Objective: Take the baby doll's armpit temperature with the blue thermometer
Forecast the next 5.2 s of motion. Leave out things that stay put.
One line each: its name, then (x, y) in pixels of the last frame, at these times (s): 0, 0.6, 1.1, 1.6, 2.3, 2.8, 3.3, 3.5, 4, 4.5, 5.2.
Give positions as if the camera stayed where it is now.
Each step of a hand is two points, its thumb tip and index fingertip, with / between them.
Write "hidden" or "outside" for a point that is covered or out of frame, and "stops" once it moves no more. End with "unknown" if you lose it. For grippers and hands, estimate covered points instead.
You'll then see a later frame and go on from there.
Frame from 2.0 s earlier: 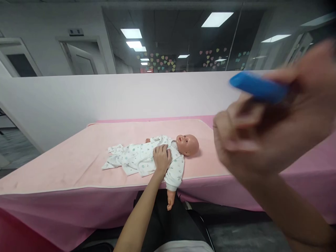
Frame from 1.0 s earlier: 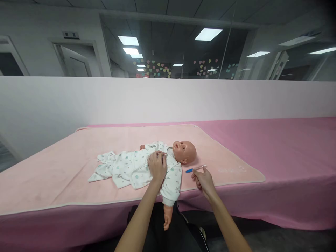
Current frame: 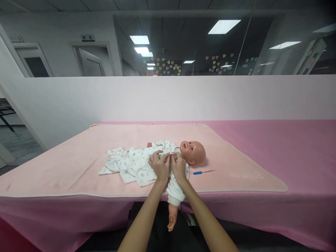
left hand: (168, 155)/(169, 154) (167, 157)/(169, 154) (161, 162)/(163, 158) (160, 161)/(162, 157) (161, 160)/(163, 158) (161, 160)/(162, 158) (161, 161)/(163, 160) (160, 161)/(162, 161) (152, 165)/(155, 163) (150, 165)/(153, 165) (154, 165)/(152, 162)
right hand: (173, 156)/(171, 155) (175, 155)/(173, 157) (176, 156)/(174, 153) (164, 160)/(162, 159) (165, 160)/(163, 158) (164, 159)/(163, 159) (165, 158)/(164, 161) stops

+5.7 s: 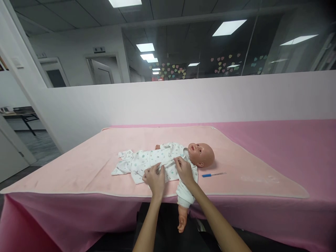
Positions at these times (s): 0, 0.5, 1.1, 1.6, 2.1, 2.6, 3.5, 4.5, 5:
left hand: (162, 166)/(162, 164) (162, 166)/(162, 165) (163, 152)/(165, 149) (178, 159)/(177, 156) (166, 137)/(164, 138) (168, 136)/(171, 135) (153, 166)/(157, 166) (167, 144)/(164, 152) (168, 143)/(165, 151)
right hand: (176, 159)/(175, 164) (176, 158)/(176, 164) (197, 162)/(195, 161) (225, 173)/(219, 169) (231, 173)/(225, 174) (182, 143)/(179, 143) (189, 153)/(186, 154) (205, 139)/(201, 141) (205, 139)/(199, 142)

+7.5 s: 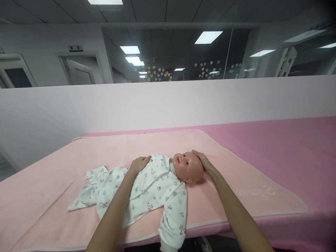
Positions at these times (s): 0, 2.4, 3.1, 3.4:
blue thermometer: hidden (174, 143) (202, 192) (196, 191)
right hand: (193, 150)/(187, 153) (182, 148)/(181, 154) (218, 198)/(213, 194) (197, 187)/(192, 181)

